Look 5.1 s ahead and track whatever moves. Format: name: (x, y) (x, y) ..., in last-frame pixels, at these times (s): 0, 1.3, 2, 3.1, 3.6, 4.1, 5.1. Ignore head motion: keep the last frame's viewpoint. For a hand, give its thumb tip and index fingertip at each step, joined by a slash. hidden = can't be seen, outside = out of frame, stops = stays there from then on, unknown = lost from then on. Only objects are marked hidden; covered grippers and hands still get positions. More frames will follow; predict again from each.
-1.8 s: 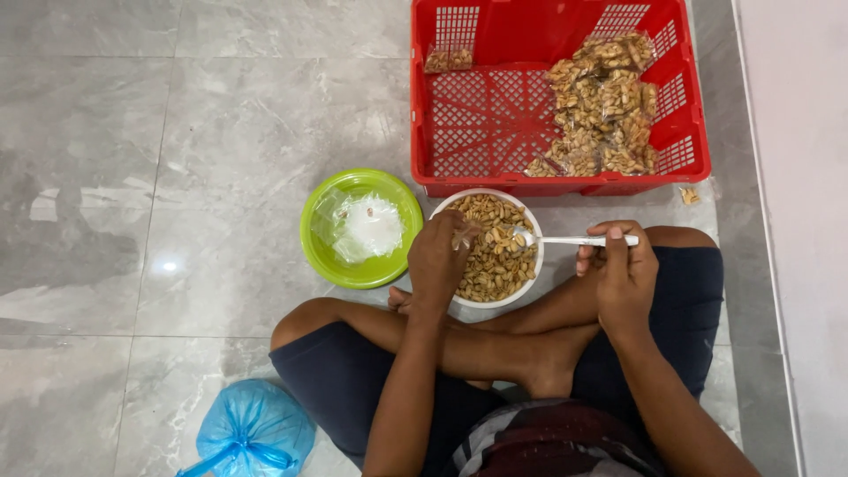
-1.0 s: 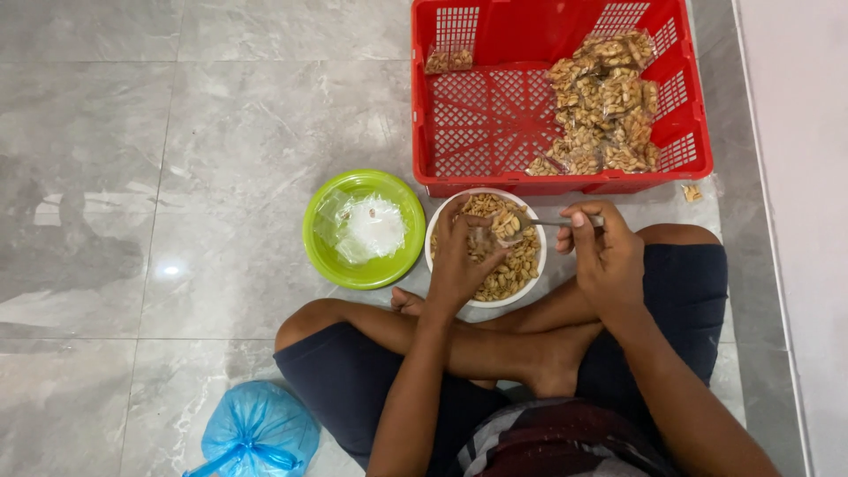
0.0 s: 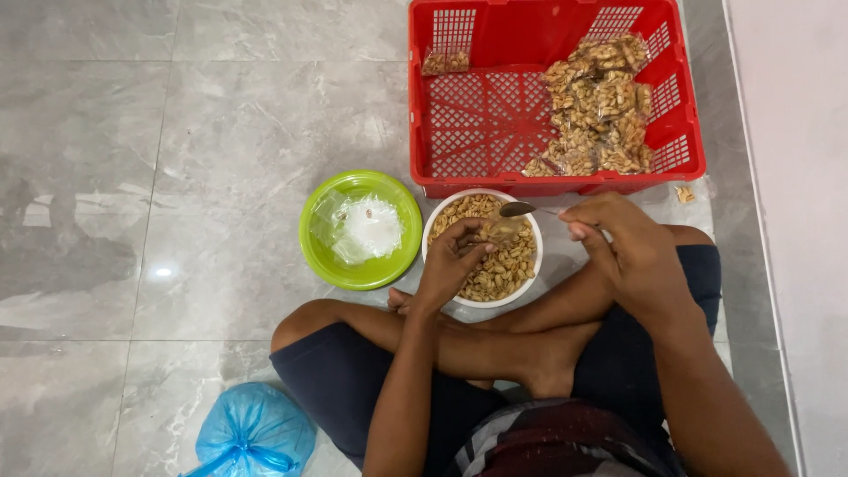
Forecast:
metal spoon: (553, 215) (550, 217) (572, 225) (558, 215) (536, 237) (551, 230) (555, 222)
small clear plastic bag for peanuts: (498, 228) (460, 221) (472, 220) (468, 219) (455, 227) (472, 229) (483, 235)
left hand: (492, 249)/(489, 224) (461, 231)/(454, 211) (469, 234)/(465, 213) (470, 231)/(463, 209) (459, 221)/(458, 211) (461, 222)/(467, 210) (497, 246)/(493, 225)
right hand: (571, 221)/(560, 222) (581, 212)/(569, 216) (612, 209)/(591, 217) (597, 209)/(581, 211) (560, 225)/(550, 231) (590, 216)/(574, 222) (589, 229)/(572, 225)

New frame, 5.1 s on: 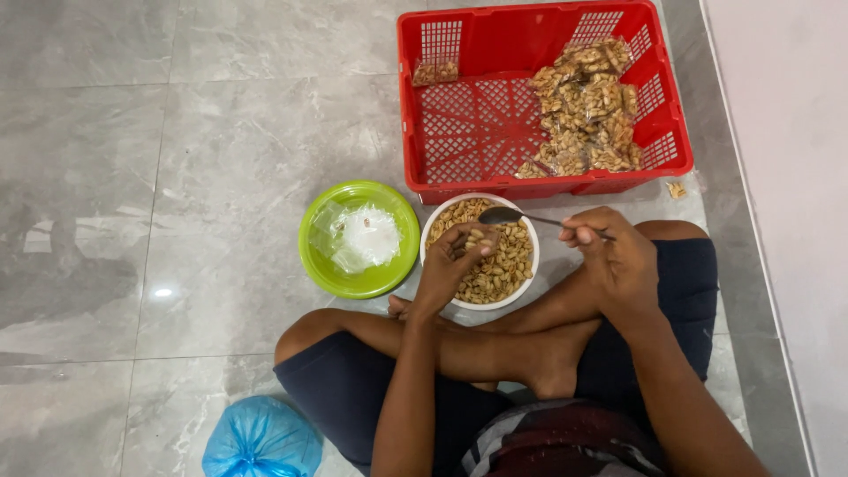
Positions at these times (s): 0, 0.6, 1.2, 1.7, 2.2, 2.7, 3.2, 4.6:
metal spoon: (546, 221) (523, 241) (580, 216) (659, 241) (619, 247) (648, 150) (558, 75) (510, 135)
small clear plastic bag for peanuts: (478, 237) (477, 244) (464, 237) (452, 235) (512, 242) (493, 134) (464, 159) (432, 164)
left hand: (492, 247)/(488, 227) (492, 253)/(488, 229) (475, 244)/(470, 227) (452, 230)/(453, 226) (500, 233)/(508, 225) (512, 149)/(496, 109) (473, 176)/(478, 149) (445, 176)/(436, 147)
right hand: (579, 226)/(564, 223) (542, 245)/(531, 251) (634, 224)/(607, 219) (737, 236)/(692, 237) (677, 243)/(639, 239) (707, 114)/(664, 131) (614, 70)/(585, 68) (532, 77)/(515, 94)

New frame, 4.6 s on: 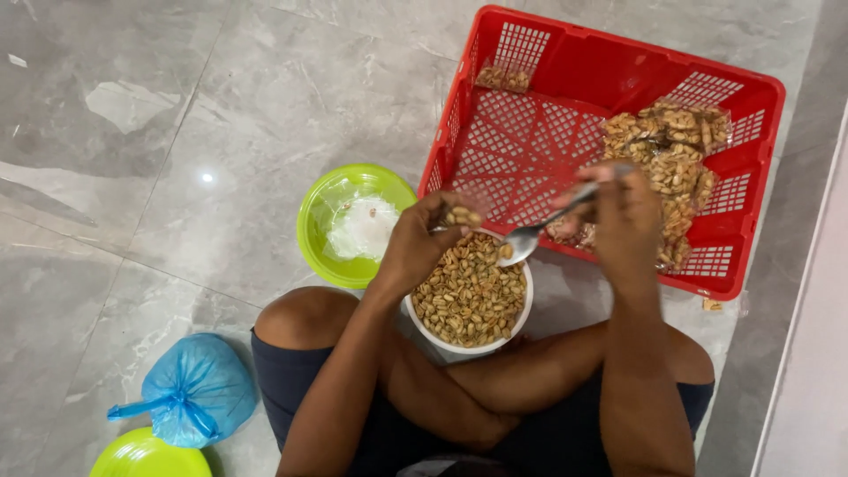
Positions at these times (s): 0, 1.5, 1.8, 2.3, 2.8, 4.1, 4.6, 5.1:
metal spoon: (559, 215) (553, 227) (559, 231) (710, 276) (553, 212) (602, 96) (583, 82) (586, 80)
small clear plastic bag for peanuts: (462, 213) (500, 234) (499, 237) (508, 232) (513, 225) (567, 111) (550, 102) (550, 97)
left hand: (472, 231)/(474, 196) (504, 251)/(507, 218) (502, 253)/(506, 218) (510, 250)/(516, 213) (508, 230)/(513, 222) (414, 176)/(419, 161) (408, 176)/(413, 163) (388, 172)/(393, 157)
right hand: (610, 165)/(584, 171) (592, 252)/(555, 235) (581, 251)/(559, 239) (738, 290)/(703, 260) (519, 222)/(522, 191) (581, 115)/(579, 111) (568, 97)/(568, 100) (564, 96)/(576, 90)

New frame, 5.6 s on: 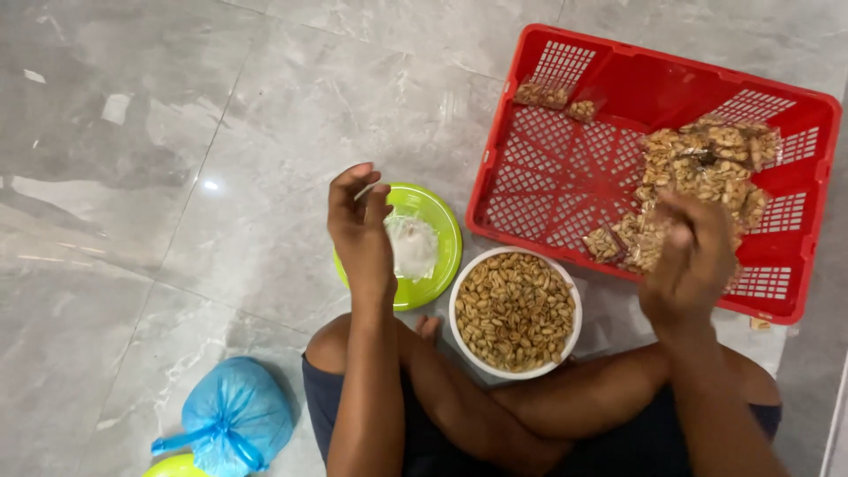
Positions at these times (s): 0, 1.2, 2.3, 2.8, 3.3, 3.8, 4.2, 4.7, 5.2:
metal spoon: hidden (636, 310) (619, 300) hidden hidden hidden hidden hidden (623, 326)
small clear plastic bag for peanuts: hidden hidden (562, 276) (551, 279) (550, 282) (545, 292) (540, 297) (539, 289) (523, 278)
left hand: (382, 194)/(371, 169) (417, 189)/(409, 193) (552, 274)/(537, 273) (542, 286)/(530, 286) (540, 290)/(536, 286) (531, 301)/(561, 267) (538, 318)/(551, 272) (543, 308)/(548, 262) (552, 294)/(528, 243)
right hand: (682, 222)/(667, 194) (623, 298)/(616, 291) (587, 282)/(602, 266) (587, 290)/(577, 285) (565, 295)/(563, 292) (548, 312)/(549, 318) (547, 316)/(540, 299) (587, 342)/(590, 295) (636, 312)/(615, 286)

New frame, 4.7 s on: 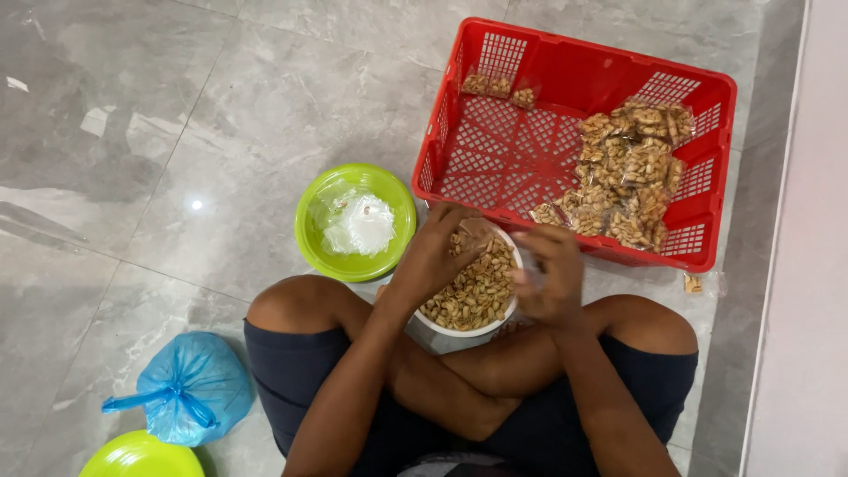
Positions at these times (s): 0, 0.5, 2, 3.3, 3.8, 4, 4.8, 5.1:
metal spoon: hidden (542, 257) (588, 248) (540, 246) (533, 241) (534, 250) (596, 240) (556, 240)
small clear plastic bag for peanuts: (474, 236) (459, 224) (486, 243) (498, 238) (475, 213) (470, 213) (473, 241) (483, 244)
left hand: (479, 253)/(481, 211) (482, 235)/(462, 195) (486, 264)/(487, 225) (507, 254)/(494, 220) (479, 223)/(475, 195) (470, 232)/(462, 191) (468, 256)/(468, 233) (476, 258)/(475, 234)
right hand: (514, 273)/(515, 235) (550, 243)/(535, 226) (645, 237)/(612, 243) (547, 266)/(548, 245) (551, 240)/(541, 237) (557, 239)/(543, 244) (657, 245)/(633, 240) (590, 246)/(577, 238)

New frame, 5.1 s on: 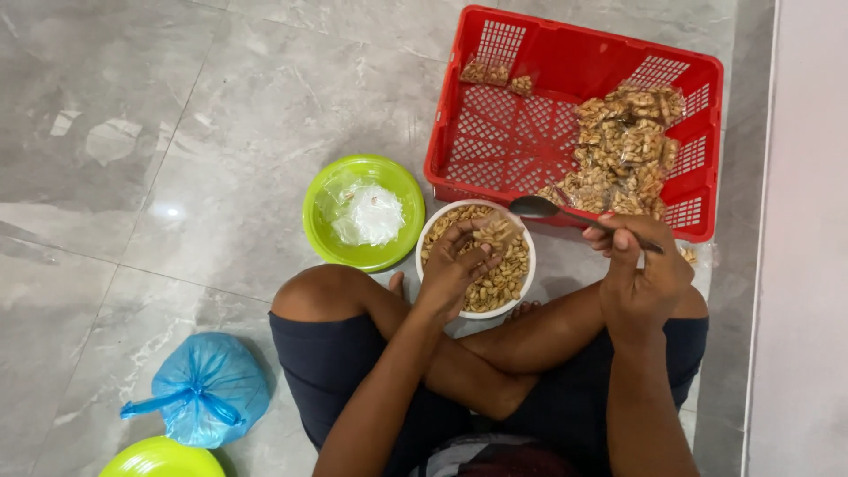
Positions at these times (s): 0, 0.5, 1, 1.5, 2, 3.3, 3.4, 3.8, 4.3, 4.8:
metal spoon: (583, 220) (555, 240) (553, 244) (561, 229) (623, 215) (573, 204) (576, 206) (572, 212) (537, 226) (553, 214)
small clear plastic bag for peanuts: (496, 232) (500, 237) (499, 237) (511, 238) (488, 221) (482, 218) (484, 220) (495, 222) stops
left hand: (489, 246)/(486, 223) (499, 249)/(496, 222) (498, 245)/(496, 218) (500, 240)/(499, 214) (480, 235)/(473, 198) (471, 230)/(466, 205) (473, 230)/(468, 204) (480, 232)/(476, 203) (485, 232)/(480, 203) (491, 236)/(484, 204)
right hand: (620, 223)/(602, 218) (574, 249)/(561, 241) (550, 245)/(552, 233) (576, 219)/(564, 222) (675, 215)/(658, 213) (613, 196)/(591, 201) (611, 196)/(594, 202) (595, 216)/(581, 213) (540, 232)/(539, 230) (569, 229)/(554, 222)

